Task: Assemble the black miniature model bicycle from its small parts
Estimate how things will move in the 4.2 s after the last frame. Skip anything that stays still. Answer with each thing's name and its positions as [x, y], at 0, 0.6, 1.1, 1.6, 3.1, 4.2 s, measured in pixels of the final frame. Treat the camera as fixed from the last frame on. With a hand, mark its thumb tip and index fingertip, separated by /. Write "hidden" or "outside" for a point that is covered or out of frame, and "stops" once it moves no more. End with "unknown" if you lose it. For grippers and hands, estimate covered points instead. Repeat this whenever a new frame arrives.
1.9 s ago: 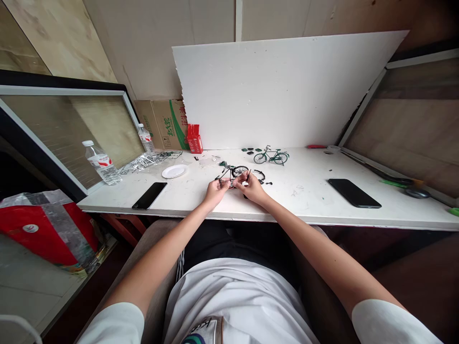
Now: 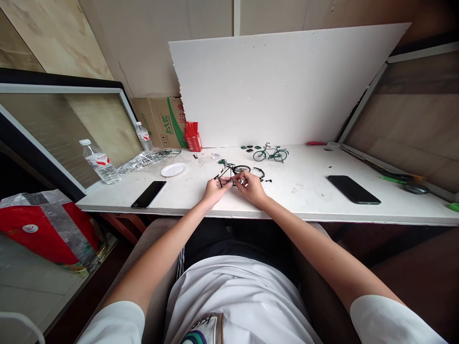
black miniature bicycle frame: [231, 170] [232, 170] [232, 170] [230, 172] [221, 170] [223, 171]
small screwdriver: [242, 183] [241, 183] [241, 184] [235, 197] hidden hidden
left hand: [234, 184]/[231, 180] [233, 182]/[229, 179] [232, 182]/[229, 179] [231, 182]/[228, 180] [224, 178]/[219, 178] [224, 179]/[221, 178]
right hand: [235, 181]/[244, 182] [235, 183]/[242, 183] [234, 182]/[243, 183] [234, 183]/[242, 184] [227, 233]/[224, 238] [228, 254]/[225, 252]

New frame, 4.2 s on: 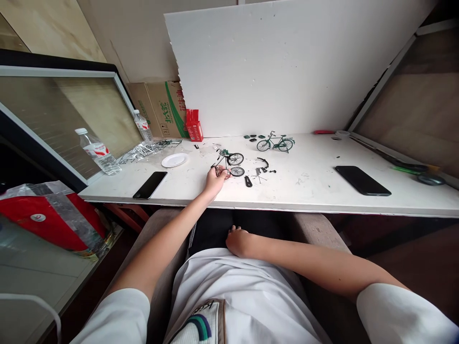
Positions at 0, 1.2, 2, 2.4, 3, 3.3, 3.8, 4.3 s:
small screwdriver: hidden hidden [217, 233] [266, 168] [275, 176] stops
left hand: [226, 170]/[223, 169] [229, 169]/[224, 168] [228, 169]/[222, 167] [229, 168]/[222, 167] [227, 166]/[223, 165] [228, 167]/[225, 163] [232, 167]/[231, 166] [225, 161]/[228, 165]
right hand: [231, 244]/[227, 242] [228, 234]/[224, 231] [219, 234]/[219, 237] [269, 171]/[268, 171] [228, 170]/[229, 170] [228, 168]/[228, 168] [231, 166]/[231, 169] [232, 166]/[232, 167]

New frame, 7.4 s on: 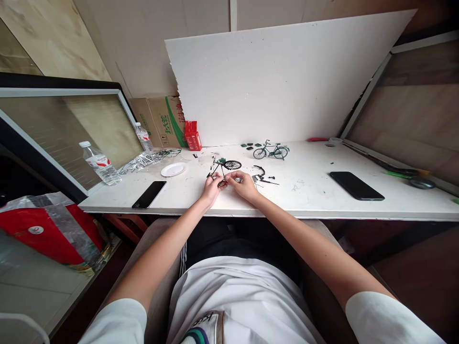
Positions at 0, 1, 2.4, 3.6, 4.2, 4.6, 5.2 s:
black miniature chain guard: hidden hidden [244, 187] [230, 186] [223, 182] stops
right hand: [226, 177]/[226, 178] [231, 170]/[228, 176] [244, 194]/[241, 184] [235, 186]/[236, 185] [226, 183]/[229, 174] [225, 180]/[228, 177] [225, 181]/[224, 177]

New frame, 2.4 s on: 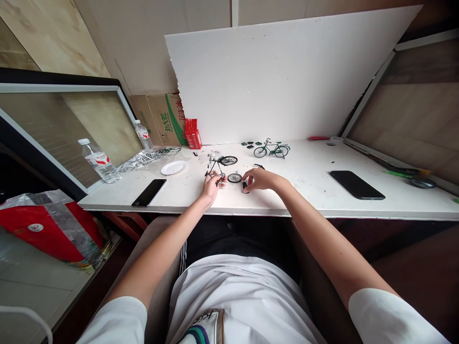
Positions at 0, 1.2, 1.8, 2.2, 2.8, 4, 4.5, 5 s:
black miniature chain guard: [245, 185] [231, 184] [224, 180] [222, 181] [223, 182] [226, 177] stops
left hand: [221, 176]/[216, 175] [222, 176]/[217, 174] [223, 177]/[219, 175] [223, 177]/[219, 175] [224, 178]/[220, 176] [231, 180]/[230, 174] stops
right hand: [245, 193]/[241, 182] [236, 185]/[236, 183] [227, 182]/[229, 172] [226, 179]/[229, 176] [226, 179]/[224, 176] [232, 173]/[228, 171] stops

